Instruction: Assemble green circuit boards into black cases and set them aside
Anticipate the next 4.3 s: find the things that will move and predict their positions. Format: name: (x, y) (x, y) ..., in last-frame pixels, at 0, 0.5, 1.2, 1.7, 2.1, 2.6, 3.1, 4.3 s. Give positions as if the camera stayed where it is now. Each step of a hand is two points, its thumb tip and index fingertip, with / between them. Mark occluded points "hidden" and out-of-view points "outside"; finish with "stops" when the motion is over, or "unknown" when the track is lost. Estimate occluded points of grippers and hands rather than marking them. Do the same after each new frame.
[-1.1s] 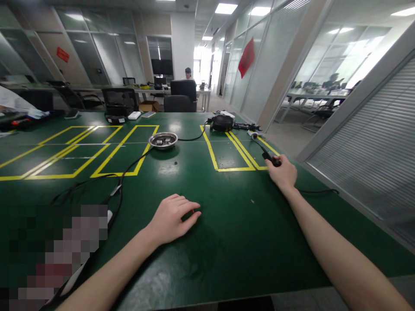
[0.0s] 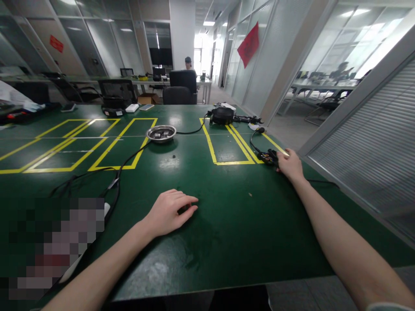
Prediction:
green circuit board with power cord: (268, 158) (273, 155) (265, 155) (227, 171) (205, 207) (203, 202) (203, 202) (200, 207)
black case base: (266, 162) (266, 162) (255, 158) (218, 179) (207, 224) (207, 215) stops
black case lid: (274, 155) (276, 151) (267, 153) (224, 164) (203, 196) (200, 186) stops
left hand: (196, 206)/(198, 203) (196, 207)/(198, 205) (196, 207)/(199, 206) (195, 205)/(199, 201) (197, 217)/(200, 200) (195, 212)/(199, 193) (196, 206)/(198, 198) (186, 206)/(188, 208)
right hand: (274, 153)/(280, 150) (271, 152)/(275, 150) (256, 155)/(265, 152) (226, 177)/(218, 167) (210, 213)/(195, 203) (203, 207)/(197, 199) (203, 208)/(196, 198) (213, 205)/(214, 207)

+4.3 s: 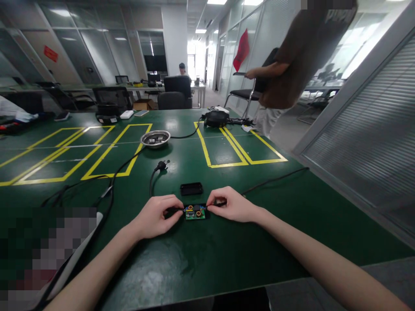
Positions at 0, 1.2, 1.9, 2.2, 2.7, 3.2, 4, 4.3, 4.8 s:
black case base: (196, 217) (196, 209) stops
black case lid: (191, 188) (191, 188) (192, 191) (193, 191) (193, 193) (195, 202) stops
left hand: (181, 211)/(183, 213) (180, 205)/(182, 210) (180, 194)/(182, 193) (180, 193)/(182, 192) (178, 194)/(181, 194) (182, 204)/(181, 206) (191, 208)/(189, 203) (194, 211)/(189, 204) (193, 208)/(192, 205)
right hand: (208, 209)/(209, 211) (207, 205)/(209, 207) (202, 193)/(200, 188) (202, 194)/(204, 190) (202, 192)/(204, 192) (204, 209)/(204, 199) (202, 208)/(197, 197) (201, 210)/(198, 201) (198, 210)/(196, 205)

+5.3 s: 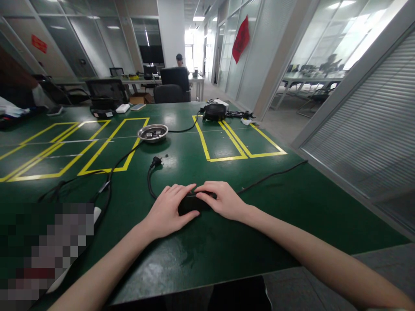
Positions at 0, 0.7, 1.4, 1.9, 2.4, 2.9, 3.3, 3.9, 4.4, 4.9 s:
green circuit board with power cord: (193, 203) (195, 202) (200, 208) (234, 150) (247, 154) (255, 150) (255, 149) (257, 149) (257, 150) (264, 149)
black case base: (192, 206) (195, 205) (200, 211) (232, 151) (246, 156) (255, 152) stops
black case lid: (193, 200) (195, 199) (200, 205) (235, 147) (248, 152) (256, 148) (256, 148) (262, 144) (265, 148) (266, 147)
left hand: (196, 210)/(197, 191) (195, 207)/(195, 195) (197, 212)/(197, 202) (191, 204)/(198, 196) (190, 205)/(195, 201) (190, 205)/(195, 201) (190, 206)/(196, 202) (190, 206)/(196, 202) stops
right hand: (196, 195)/(195, 197) (198, 208)/(193, 198) (204, 220)/(205, 206) (236, 147)/(241, 154) (242, 156)/(246, 155) (251, 153)/(255, 150) (252, 151)/(254, 149) (265, 145)/(264, 145) (259, 150)/(266, 145) (261, 147)/(262, 146)

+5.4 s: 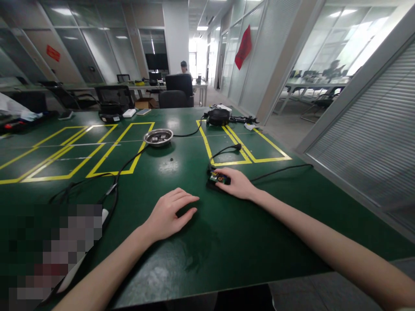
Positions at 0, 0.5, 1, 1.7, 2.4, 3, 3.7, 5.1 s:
green circuit board with power cord: (219, 178) (207, 202) (206, 207) (202, 194) (204, 206) stops
black case base: (214, 184) (211, 229) (207, 223) (205, 212) (205, 212) (205, 211) stops
black case lid: (215, 170) (205, 198) (202, 192) (199, 187) (199, 187) (199, 187) (199, 187) (200, 191)
left hand: (195, 208)/(200, 201) (197, 220)/(201, 196) (194, 216)/(202, 201) (189, 195)/(190, 196) (189, 209)/(192, 209) (189, 208)/(193, 208) (188, 205)/(194, 204) (187, 192)/(190, 189)
right hand: (217, 184)/(212, 174) (207, 209)/(202, 199) (208, 217)/(198, 203) (212, 193)/(210, 191) (219, 204)/(216, 205) (217, 206)/(213, 206) (212, 207)/(212, 204) (209, 190)/(207, 188)

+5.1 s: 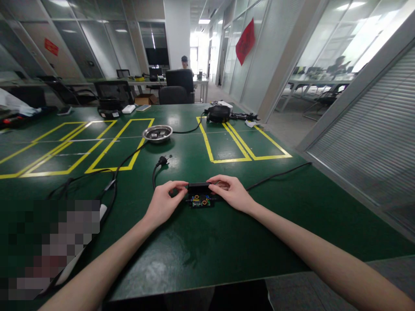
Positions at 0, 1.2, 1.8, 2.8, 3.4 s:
green circuit board with power cord: (200, 201) (200, 201) (200, 203) (200, 200) (214, 178)
black case base: (201, 206) (200, 205) (200, 205) (200, 203) (213, 181)
black case lid: (198, 188) (200, 198) (200, 199) (200, 197) (214, 175)
left hand: (186, 189)/(188, 186) (193, 208)/(199, 195) (197, 207)/(196, 200) (199, 205)/(196, 201) (190, 197)/(191, 180)
right hand: (208, 187)/(205, 185) (207, 202)/(202, 194) (201, 207)/(200, 197) (204, 200)/(197, 198) (215, 183)/(209, 168)

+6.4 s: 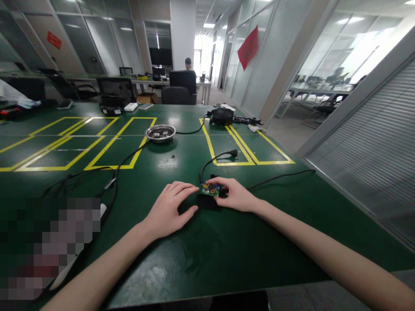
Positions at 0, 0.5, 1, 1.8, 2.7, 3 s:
green circuit board with power cord: (211, 189) (209, 207) (209, 207) (205, 210) (197, 208) (197, 230)
black case base: (208, 202) (209, 233) (209, 233) (201, 228) (199, 233) (199, 233)
black case lid: (215, 180) (202, 194) (200, 194) (197, 198) (194, 197) (194, 197)
left hand: (195, 206)/(200, 192) (204, 234)/(204, 206) (195, 230)/(200, 205) (198, 221)/(202, 209) (184, 208)/(186, 208) (185, 230)/(186, 233)
right hand: (215, 199)/(204, 185) (216, 215)/(205, 202) (214, 215)/(205, 203) (208, 220)/(199, 208) (206, 213)/(198, 205) (206, 238)/(201, 228)

